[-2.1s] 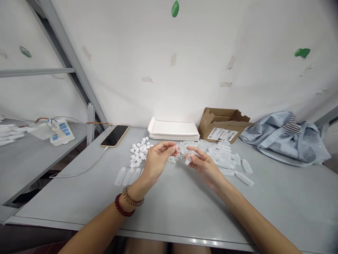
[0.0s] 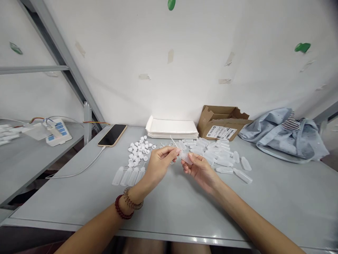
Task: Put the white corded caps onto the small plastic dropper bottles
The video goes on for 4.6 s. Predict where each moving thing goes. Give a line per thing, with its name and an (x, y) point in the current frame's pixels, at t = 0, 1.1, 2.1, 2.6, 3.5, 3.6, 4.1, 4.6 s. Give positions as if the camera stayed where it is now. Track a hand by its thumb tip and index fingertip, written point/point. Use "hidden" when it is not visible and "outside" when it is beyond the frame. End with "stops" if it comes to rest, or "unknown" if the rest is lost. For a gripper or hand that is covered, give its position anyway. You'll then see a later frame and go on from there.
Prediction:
small translucent plastic bottle: (186, 157) (186, 160) (189, 159) (189, 159) (188, 162) (186, 162) (168, 180) (165, 181)
thin white cord: (174, 143) (179, 155) (183, 153) (189, 157) (182, 174) (182, 176) (177, 187) (175, 185)
left hand: (180, 149)/(181, 155) (180, 156)/(184, 158) (183, 156)/(184, 157) (184, 158)/(185, 153) (190, 169)/(189, 153) (187, 168)/(189, 154) (167, 189)/(173, 170) (163, 188)/(169, 170)
right hand: (188, 153)/(186, 160) (187, 158)/(189, 165) (190, 155)/(192, 163) (185, 161)/(190, 157) (188, 154)/(184, 154) (187, 155)/(183, 156) (172, 180)/(171, 178) (170, 182)/(168, 180)

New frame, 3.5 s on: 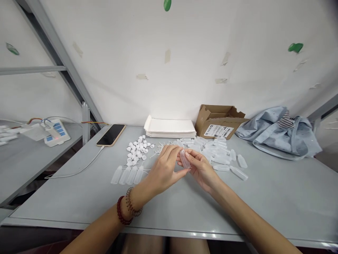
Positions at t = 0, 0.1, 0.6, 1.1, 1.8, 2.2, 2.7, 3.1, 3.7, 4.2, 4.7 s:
small translucent plastic bottle: (185, 159) (183, 160) (166, 178) (163, 179) (163, 178) (163, 178) (164, 180) (172, 175) (169, 169) stops
thin white cord: (179, 172) (179, 174) (174, 184) (172, 182) (172, 179) (171, 171) (174, 169) (175, 165) (177, 165) (181, 161) (185, 158)
left hand: (187, 166)/(186, 151) (184, 165)/(186, 152) (164, 186)/(171, 168) (161, 186)/(167, 168) (163, 186)/(167, 166) (162, 187)/(166, 166) (163, 190)/(167, 167) (176, 188)/(175, 164) (176, 170)/(177, 163) (175, 171)/(175, 166) (176, 172)/(175, 159)
right hand: (185, 152)/(181, 152) (184, 153)/(180, 154) (169, 177)/(169, 175) (167, 180)/(166, 178) (172, 180)/(168, 176) (175, 174)/(171, 176) (178, 169)/(178, 166) (176, 168)/(170, 166) (179, 166)/(176, 170) (183, 157)/(185, 160) (179, 164)/(176, 164)

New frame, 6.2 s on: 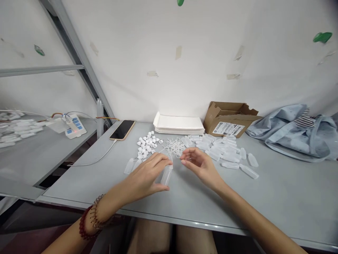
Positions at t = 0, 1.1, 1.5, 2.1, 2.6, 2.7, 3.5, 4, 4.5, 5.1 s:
small translucent plastic bottle: (166, 176) (159, 175) (157, 168) (150, 169) (151, 169) (152, 168) (154, 169) hidden hidden hidden
thin white cord: (168, 152) (167, 166) (165, 161) (159, 161) (159, 158) (159, 158) (159, 154) hidden hidden hidden
small translucent plastic bottle: hidden hidden hidden hidden hidden hidden hidden (213, 155) (213, 155) (205, 151)
left hand: (167, 188)/(173, 166) (167, 194)/(163, 161) (164, 182)/(163, 158) (158, 180)/(158, 161) (158, 182)/(159, 162) (159, 183)/(158, 161) (151, 153)/(154, 149) (175, 152)/(178, 155) (172, 155)/(174, 161) (181, 152)/(182, 157)
right hand: (181, 160)/(181, 154) (175, 168)/(170, 174) (169, 160)/(167, 164) (163, 160)/(162, 163) (163, 162)/(157, 160) (163, 163)/(157, 160) (192, 139)/(188, 139) (212, 141)/(208, 143) (214, 152)/(213, 151) (204, 153)/(203, 151)

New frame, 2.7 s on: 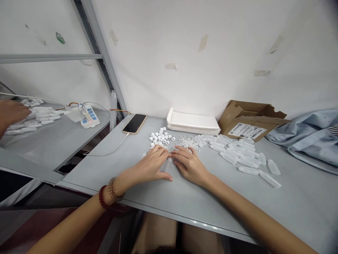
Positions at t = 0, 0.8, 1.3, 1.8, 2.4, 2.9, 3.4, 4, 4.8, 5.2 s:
small translucent plastic bottle: hidden hidden (229, 158) (229, 158) (222, 153) (214, 153) (213, 155) (210, 155) stops
thin white cord: hidden hidden hidden hidden (197, 153) (204, 153) (201, 165) (202, 148) (198, 147) (202, 152)
left hand: (173, 181)/(172, 159) (167, 150)/(169, 146) (189, 151)/(192, 154) (186, 154)/(188, 160) (197, 152)/(197, 157) (207, 152)/(208, 150) (209, 152)/(206, 156) (206, 146)/(204, 153) (198, 143)/(197, 151) (206, 148)/(206, 155)
right hand: (177, 161)/(170, 157) (211, 140)/(206, 139) (230, 144)/(225, 145) (231, 156)/(230, 154) (221, 155)/(219, 153) (212, 156)/(209, 150) (210, 159)/(208, 151) (207, 158)/(204, 154) (207, 161)/(203, 157) (209, 159)/(207, 152)

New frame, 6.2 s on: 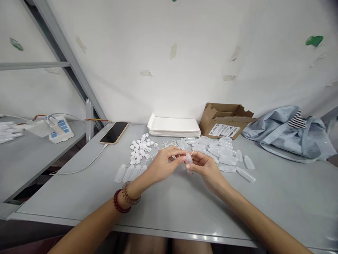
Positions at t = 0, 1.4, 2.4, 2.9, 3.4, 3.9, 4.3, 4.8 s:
small translucent plastic bottle: (189, 162) (168, 169) (153, 177) (152, 178) (156, 179) stops
thin white cord: hidden (175, 164) (162, 173) (161, 173) (167, 172) stops
left hand: (187, 156)/(192, 156) (169, 180)/(172, 161) (154, 191)/(157, 169) (153, 190)/(156, 170) (163, 170)/(162, 154) (167, 149)/(173, 152) (168, 150)/(169, 155) (173, 148)/(174, 152)
right hand: (185, 166)/(186, 159) (178, 165)/(178, 168) (168, 173)/(164, 174) (167, 175)/(163, 174) (193, 149)/(191, 145) (209, 146)/(205, 147) (212, 154)/(210, 154) (204, 154)/(199, 146)

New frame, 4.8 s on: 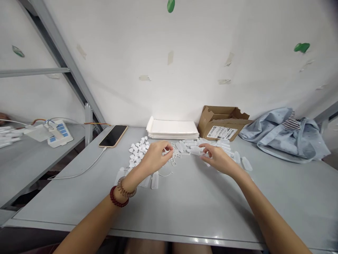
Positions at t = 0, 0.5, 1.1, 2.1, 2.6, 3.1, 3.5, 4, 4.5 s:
small translucent plastic bottle: (196, 151) (185, 150) (184, 154) (184, 158) (188, 160) (188, 163) (184, 167) (165, 180) (160, 181)
thin white cord: (173, 152) (178, 146) (178, 150) (178, 154) hidden hidden hidden (173, 172) (169, 175)
left hand: (171, 151)/(172, 154) (178, 148)/(180, 148) (178, 148)/(180, 147) (184, 153)/(187, 155) (186, 161)/(188, 149) (188, 166)/(192, 153) (186, 173)/(188, 159) (165, 189)/(168, 172) (160, 191)/(164, 175)
right hand: (202, 156)/(197, 148) (192, 150)/(191, 150) (189, 154)/(187, 154) (186, 159)/(184, 160) (188, 157)/(182, 157) (190, 154)/(182, 152) (186, 157)/(181, 160) (177, 171)/(178, 174) (176, 175)/(174, 180)

